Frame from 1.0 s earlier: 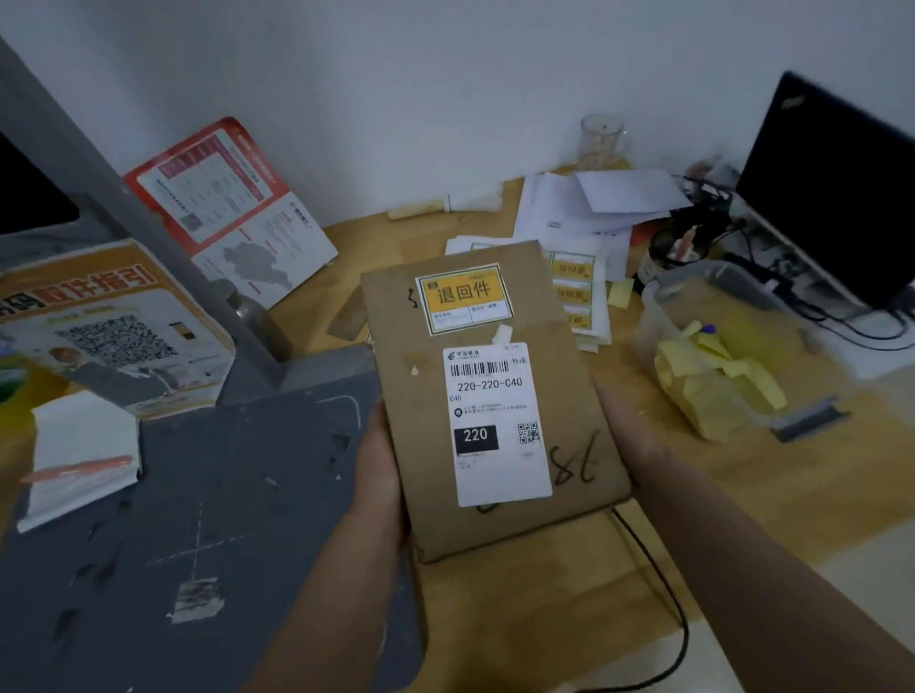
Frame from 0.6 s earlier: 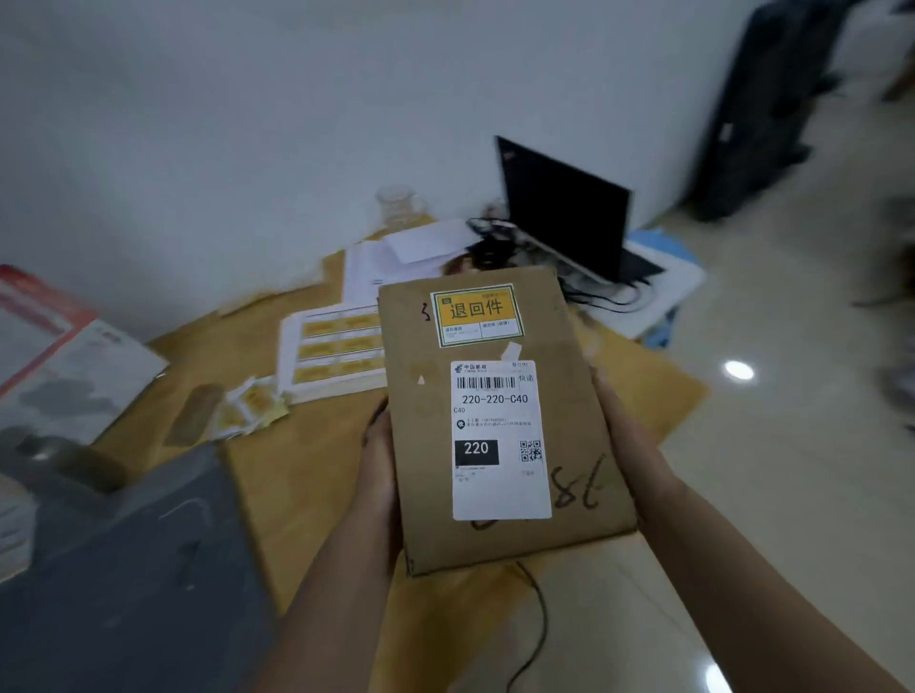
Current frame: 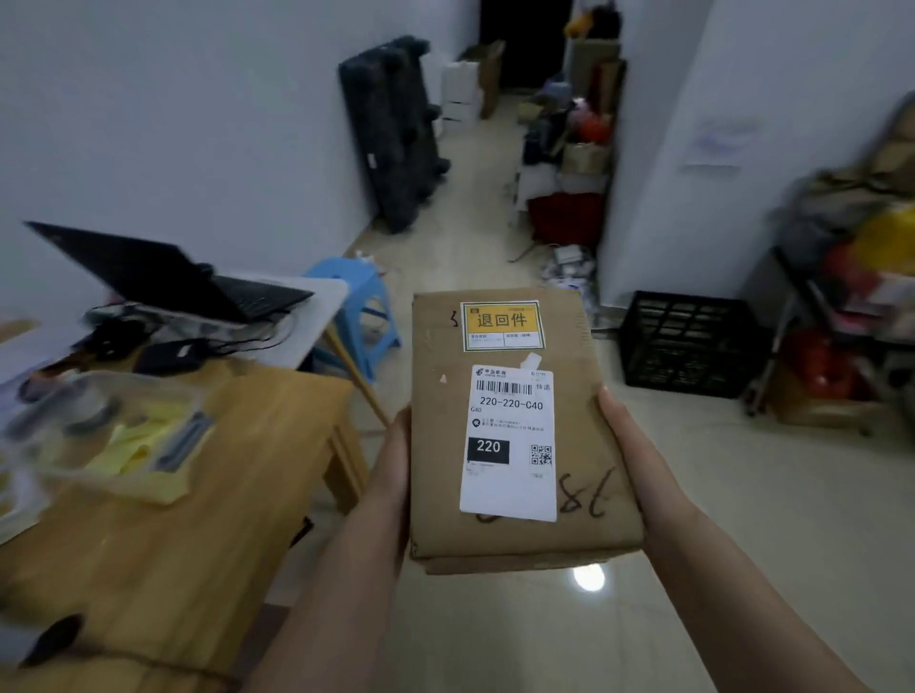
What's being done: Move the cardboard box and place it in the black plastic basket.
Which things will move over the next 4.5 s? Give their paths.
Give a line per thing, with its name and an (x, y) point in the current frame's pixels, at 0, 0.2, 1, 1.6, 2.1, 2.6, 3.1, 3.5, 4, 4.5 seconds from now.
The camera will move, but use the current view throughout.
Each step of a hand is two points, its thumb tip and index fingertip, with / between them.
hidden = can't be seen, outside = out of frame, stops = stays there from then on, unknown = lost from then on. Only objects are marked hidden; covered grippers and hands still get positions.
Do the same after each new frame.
brown cardboard box with labels: (518, 426) (617, 413) (695, 285) (785, 243) (804, 209) (793, 186) (771, 203) (738, 253) (693, 314) (681, 334)
left hand: (419, 405)/(458, 423) (529, 382)/(560, 404) (630, 239)/(660, 273) (741, 208)/(752, 235) (761, 187)/(764, 203) (757, 169)/(760, 174) (744, 195)/(742, 195) (717, 248)/(711, 247) (680, 313)/(670, 314) (670, 331)/(666, 334)
right hand: (593, 389)/(541, 406) (711, 391)/(649, 403) (767, 274)/(728, 287) (850, 228)/(819, 245) (859, 194)/(836, 204) (837, 173)/(821, 183) (803, 193)/(792, 201) (762, 246)/(756, 253) (715, 310)/(712, 313) (699, 332)/(697, 335)

